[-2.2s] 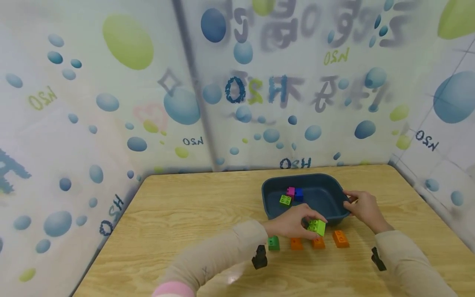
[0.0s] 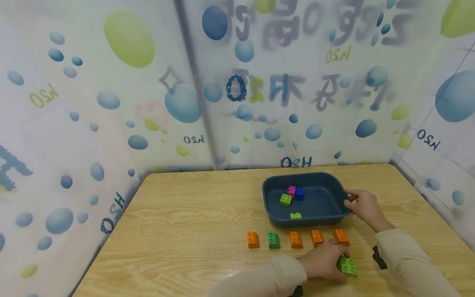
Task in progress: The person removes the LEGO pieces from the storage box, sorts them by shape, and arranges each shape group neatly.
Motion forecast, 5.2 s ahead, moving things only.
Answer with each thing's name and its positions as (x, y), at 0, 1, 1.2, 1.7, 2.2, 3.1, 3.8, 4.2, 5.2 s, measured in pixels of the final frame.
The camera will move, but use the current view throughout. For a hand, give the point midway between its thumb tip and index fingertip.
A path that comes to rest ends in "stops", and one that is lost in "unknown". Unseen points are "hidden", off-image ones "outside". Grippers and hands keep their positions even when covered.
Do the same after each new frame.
left hand: (346, 270) (350, 267) (351, 267) (345, 262) (325, 237) (300, 207) (297, 216) stops

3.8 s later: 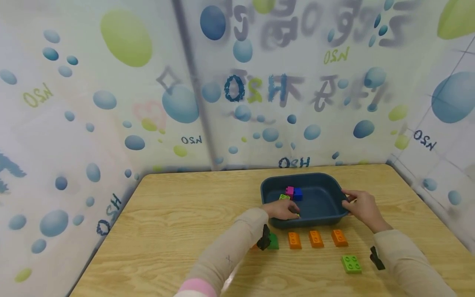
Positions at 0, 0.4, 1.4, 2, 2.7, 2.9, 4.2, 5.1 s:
lime green LEGO brick: (296, 217) (297, 216) (298, 213) (299, 211) (300, 208) (302, 207) (318, 251) (323, 268)
left hand: (295, 216) (293, 216) (293, 214) (295, 212) (301, 208) (302, 208) (320, 254) (326, 274)

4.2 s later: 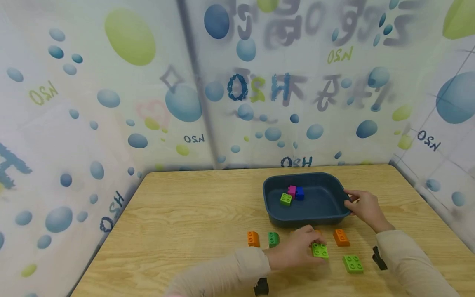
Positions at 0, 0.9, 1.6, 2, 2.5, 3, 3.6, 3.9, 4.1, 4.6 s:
lime green LEGO brick: (320, 251) (325, 268) stops
left hand: (322, 254) (328, 273) (323, 272) (324, 268) (324, 263) (316, 241) (296, 203) (292, 200) stops

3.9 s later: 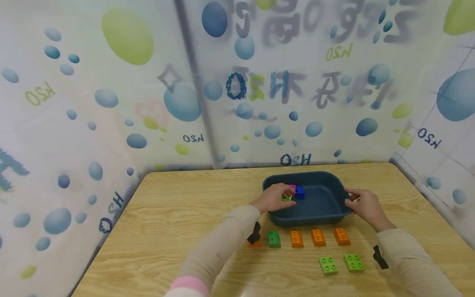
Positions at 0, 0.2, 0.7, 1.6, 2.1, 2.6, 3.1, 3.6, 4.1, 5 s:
lime green LEGO brick: (286, 198) (287, 197) (288, 196) (288, 200) (290, 201) (292, 199) (299, 201) (308, 214) (305, 232) (302, 264)
left hand: (291, 199) (289, 198) (288, 198) (288, 202) (289, 203) (293, 201) (300, 203) (310, 217) (308, 235) (305, 267)

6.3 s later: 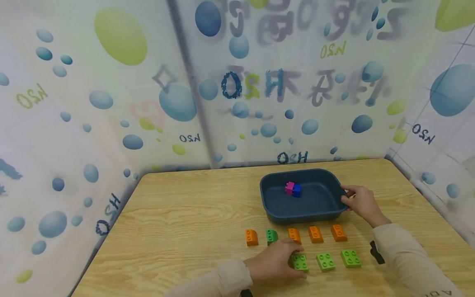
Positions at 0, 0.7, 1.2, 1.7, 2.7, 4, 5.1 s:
left hand: (302, 264) (300, 210) (297, 188) (290, 186) (289, 190) stops

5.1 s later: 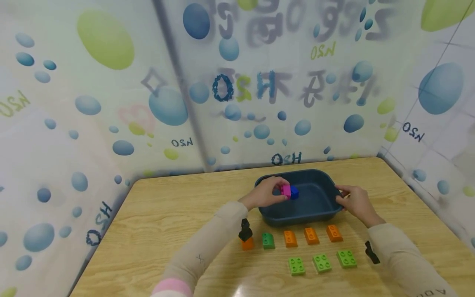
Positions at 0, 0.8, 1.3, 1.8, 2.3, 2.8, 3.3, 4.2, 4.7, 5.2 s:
magenta LEGO brick: (286, 191) (283, 216) (277, 234) (275, 254) (269, 268) stops
left hand: (284, 192) (283, 218) (277, 236) (274, 257) (271, 272) (273, 271) (274, 272) (271, 272) (274, 247) (278, 204)

